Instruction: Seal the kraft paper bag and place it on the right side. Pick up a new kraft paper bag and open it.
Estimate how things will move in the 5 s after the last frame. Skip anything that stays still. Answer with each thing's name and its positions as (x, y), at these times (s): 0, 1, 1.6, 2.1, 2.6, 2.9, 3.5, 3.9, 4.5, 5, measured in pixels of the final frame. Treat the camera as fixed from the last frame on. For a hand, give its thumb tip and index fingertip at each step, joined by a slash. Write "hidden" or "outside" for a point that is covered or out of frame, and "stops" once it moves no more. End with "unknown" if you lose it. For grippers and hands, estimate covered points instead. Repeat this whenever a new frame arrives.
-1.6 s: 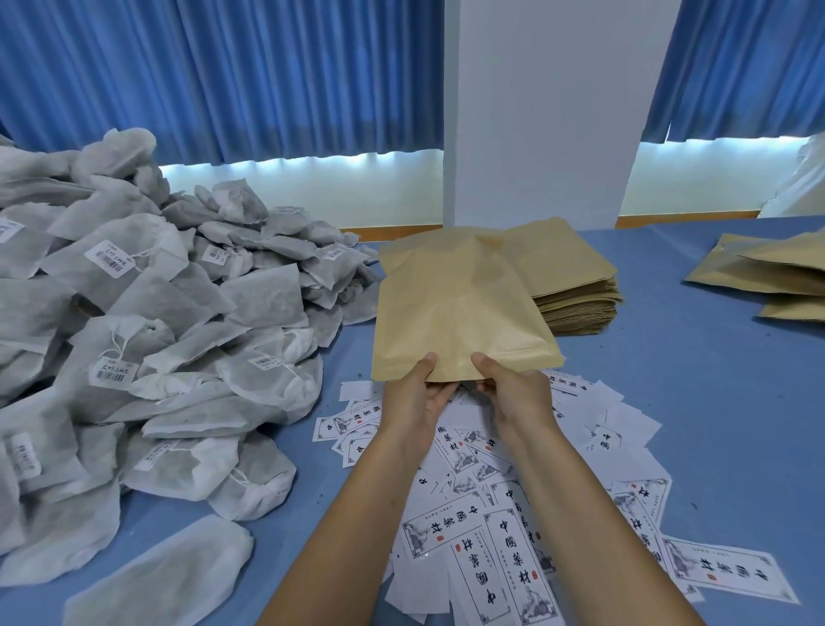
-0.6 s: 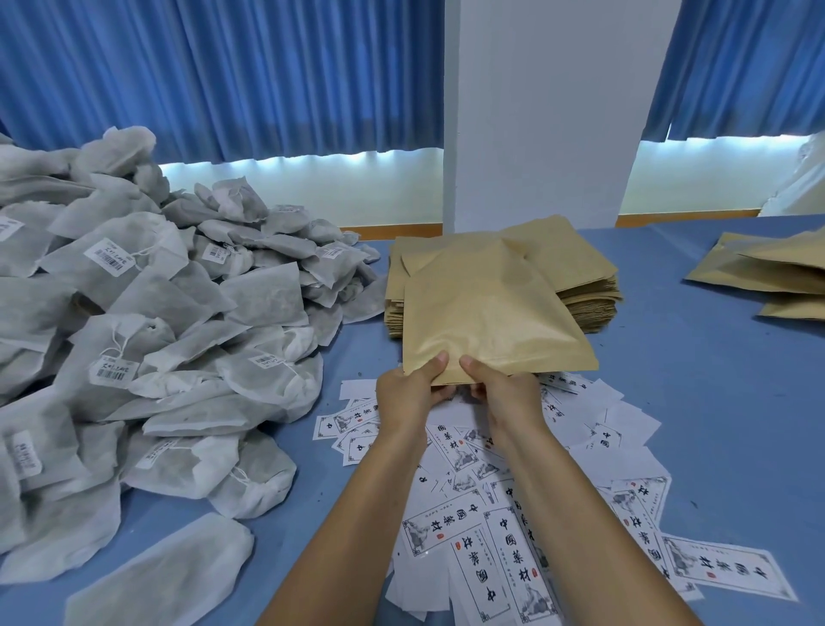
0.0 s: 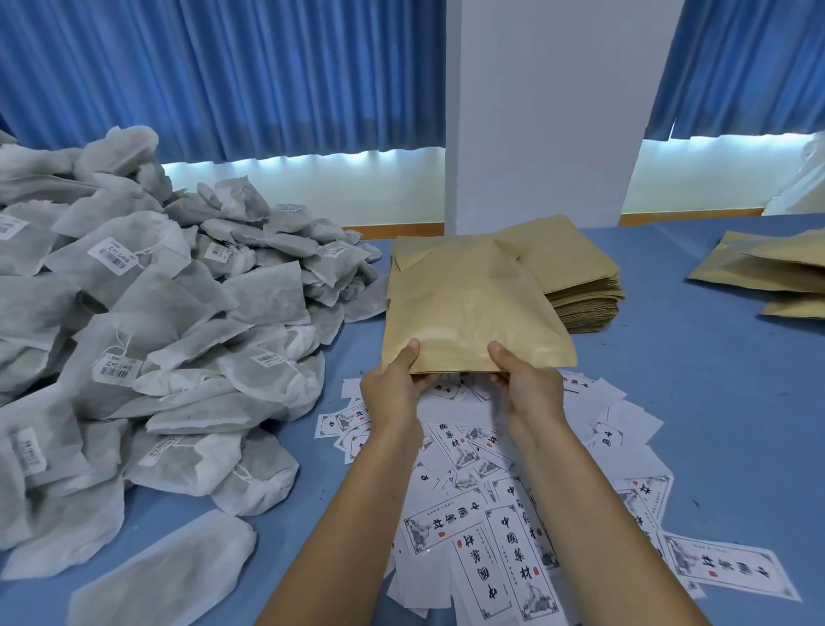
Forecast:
kraft paper bag: (474, 310) (453, 304) (449, 305) (715, 237) outside outside (805, 224) stops
kraft paper bag: (554, 252) (554, 252) (554, 252) (554, 252) (554, 252) (554, 252) (689, 221) (580, 221) (424, 266) (416, 273)
left hand: (418, 344)/(415, 353) (454, 356)/(450, 353) (399, 348)/(413, 352) (530, 328)/(544, 324) (773, 374)/(788, 370) outside (604, 295)/(584, 244) (492, 328)/(523, 303) (450, 366)/(443, 338) (432, 363)/(434, 347)
right hand: (489, 346)/(500, 342) (512, 332)/(502, 333) (508, 358)/(503, 335) (673, 359)/(690, 314) outside outside (730, 346)/(710, 337) (581, 305)/(563, 310) (457, 343)/(453, 335) (449, 357)/(444, 344)

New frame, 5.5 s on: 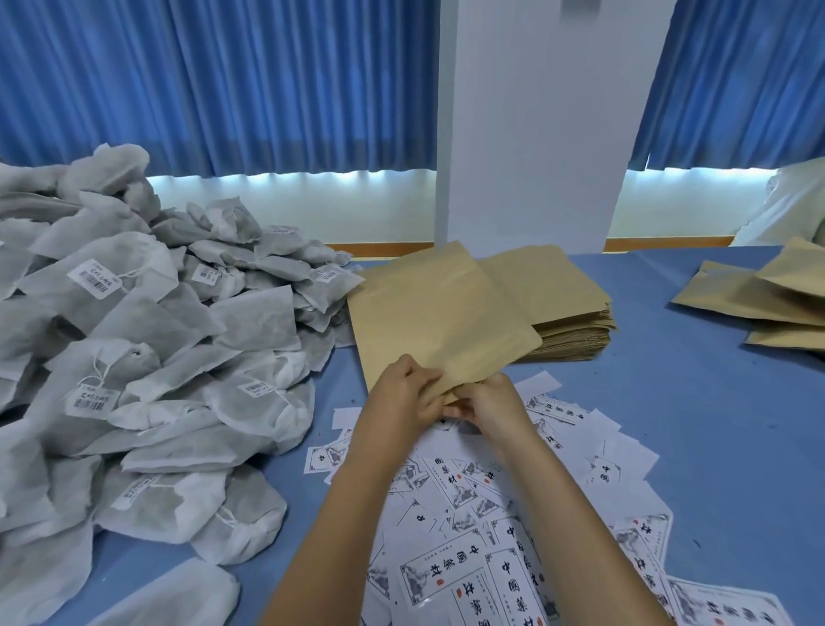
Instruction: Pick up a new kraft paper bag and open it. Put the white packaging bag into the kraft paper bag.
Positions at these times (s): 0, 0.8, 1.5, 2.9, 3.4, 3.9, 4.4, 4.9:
kraft paper bag: (436, 319) (436, 311) (432, 318) (407, 349) (445, 348) (473, 336) (415, 330) (455, 327)
white mesh sachet: (258, 404) (258, 404) (258, 404) (245, 415) (335, 392) (485, 401) hidden hidden
left hand: (441, 394)/(438, 367) (430, 385)/(430, 387) (415, 376)/(412, 388) (306, 421)/(285, 393) (350, 400)/(340, 366) (459, 411)/(477, 378) (418, 321)/(405, 306) (420, 359)/(448, 363)
right hand: (455, 395)/(437, 382) (456, 389)/(436, 395) (445, 395)/(444, 402) (500, 385)/(494, 366) (497, 369)/(495, 360) (488, 370)/(486, 363) (441, 386)/(430, 354) (486, 365)/(483, 356)

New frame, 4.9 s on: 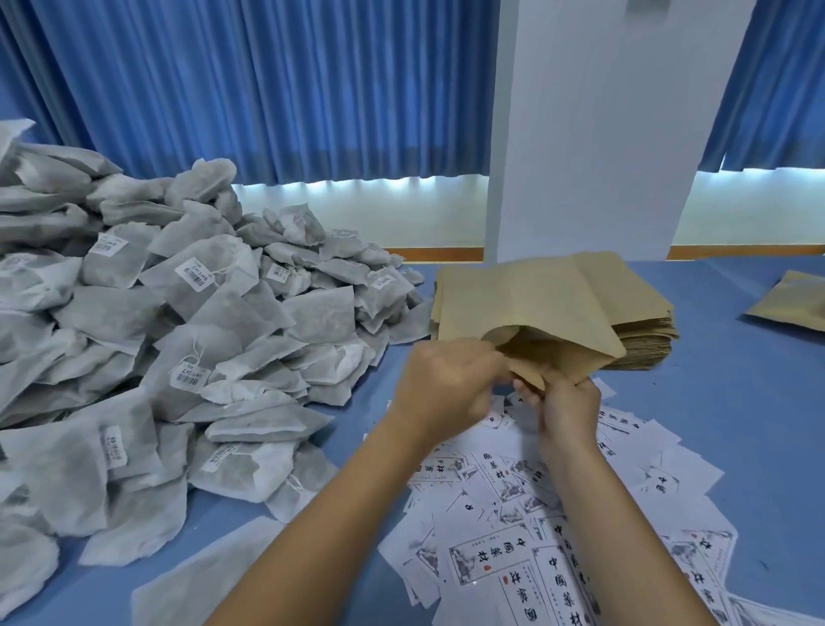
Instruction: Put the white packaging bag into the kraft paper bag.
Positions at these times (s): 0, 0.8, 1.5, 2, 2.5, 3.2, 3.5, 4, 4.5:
kraft paper bag: (526, 314) (530, 320) (522, 318) (526, 300) (478, 323) (519, 313) (519, 314) (498, 315) (522, 320)
white mesh sachet: (333, 361) (404, 379) (533, 390) hidden hidden hidden hidden hidden hidden
white mesh sachet: (318, 316) (318, 316) (318, 316) (318, 316) (318, 316) (318, 316) (356, 344) (568, 373) (551, 327)
left hand: (476, 355)/(502, 361) (402, 394)/(386, 370) (511, 413)/(537, 386) (544, 326)/(533, 325) (489, 321)/(476, 309) (385, 330)/(371, 302) (356, 370)/(354, 343) (542, 380)/(563, 340) (512, 398)/(516, 431)
right hand: (538, 366)/(535, 358) (545, 365)/(544, 359) (542, 380)/(540, 376) (539, 380)/(533, 377) (504, 386)/(494, 373) (545, 366)/(547, 367) (546, 365)/(547, 365) (532, 381)/(527, 375) (550, 366)/(549, 369)

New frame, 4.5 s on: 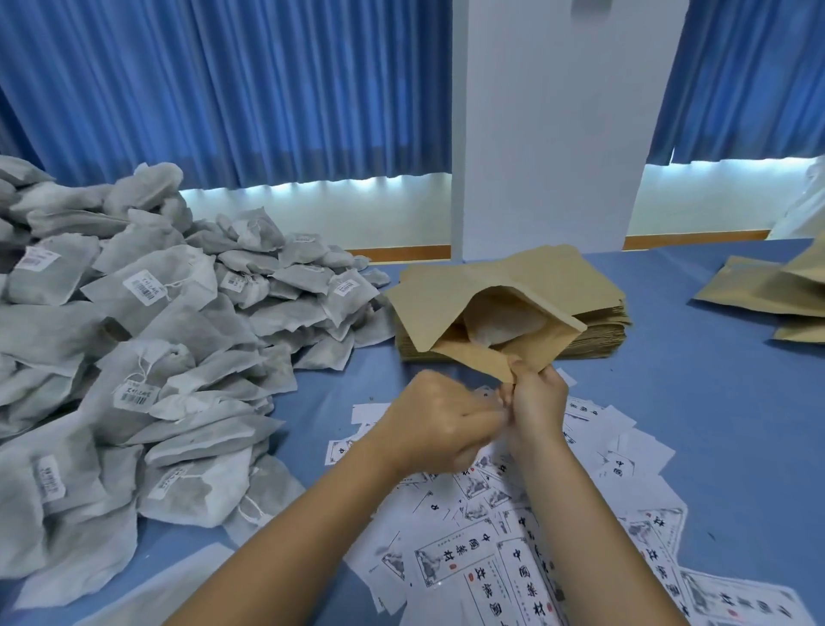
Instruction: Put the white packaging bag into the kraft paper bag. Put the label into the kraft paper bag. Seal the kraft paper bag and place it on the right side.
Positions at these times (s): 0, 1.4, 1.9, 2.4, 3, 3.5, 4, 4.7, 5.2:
kraft paper bag: (480, 316) (458, 312) (452, 323) (472, 329) (458, 329) (460, 330) (463, 332) (467, 332) (471, 334)
left hand: (468, 395)/(474, 428) (464, 315)/(457, 293) (468, 389)/(472, 378) (472, 355)/(492, 379) (424, 371)/(425, 384) (425, 373)/(427, 384) (429, 375)/(431, 384) (435, 378)/(441, 392) (439, 379)/(452, 397)
right hand: (510, 360)/(507, 363) (490, 369)/(493, 374) (485, 356)/(476, 363) (519, 352)/(501, 359) (525, 371)/(527, 375) (505, 363)/(509, 376) (491, 367)/(496, 378) (474, 375)/(477, 376) (466, 378)/(471, 385)

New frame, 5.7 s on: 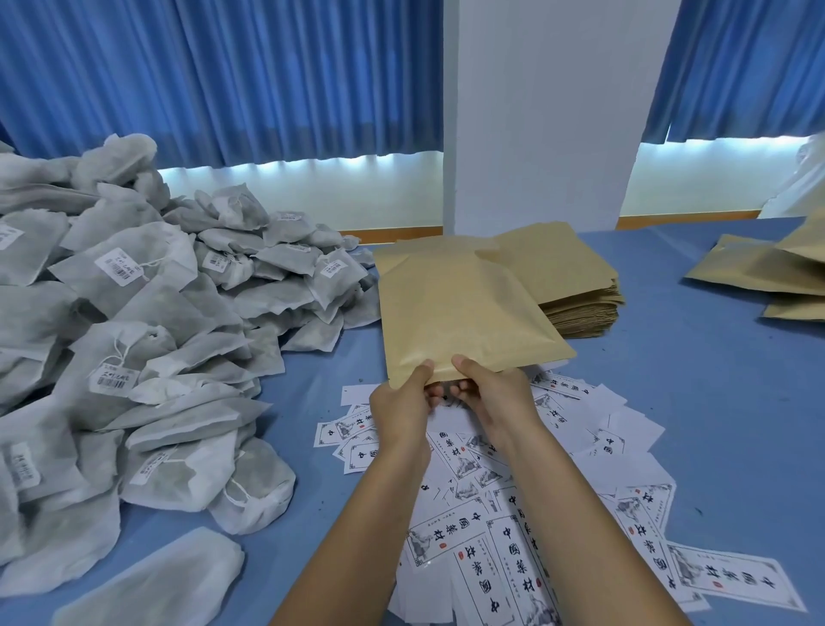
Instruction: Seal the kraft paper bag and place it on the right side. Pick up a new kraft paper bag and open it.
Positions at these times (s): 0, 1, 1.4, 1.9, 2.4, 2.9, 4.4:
kraft paper bag: (464, 314) (453, 314) (435, 318) (532, 283) (725, 347) (693, 252) (693, 252)
kraft paper bag: (554, 259) (554, 259) (554, 259) (554, 259) (554, 259) (554, 259) (451, 295)
left hand: (431, 366)/(432, 373) (407, 357)/(399, 365) (438, 363)/(430, 360) (487, 322)/(484, 310) (717, 369)/(726, 387) (686, 267)/(671, 239) (452, 358)/(453, 357)
right hand: (451, 358)/(456, 371) (495, 344)/(504, 350) (513, 350)/(502, 363) (635, 347)/(611, 346) outside (740, 316)/(734, 311) (460, 366)/(451, 353)

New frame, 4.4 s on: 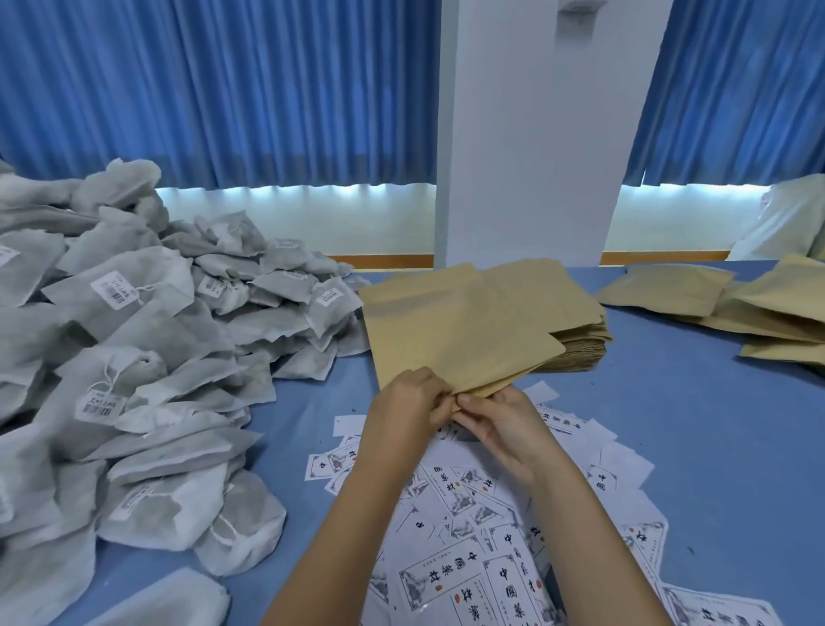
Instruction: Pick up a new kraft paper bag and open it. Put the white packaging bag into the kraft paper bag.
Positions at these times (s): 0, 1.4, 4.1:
kraft paper bag: (451, 329) (441, 311) (489, 321)
bunch of white mesh sachets: (182, 456) (182, 456) (446, 404)
left hand: (449, 390)/(449, 389) (357, 371)/(393, 333) (441, 358)/(451, 368)
right hand: (456, 399)/(447, 385) (492, 406)/(466, 362) (469, 400)/(474, 396)

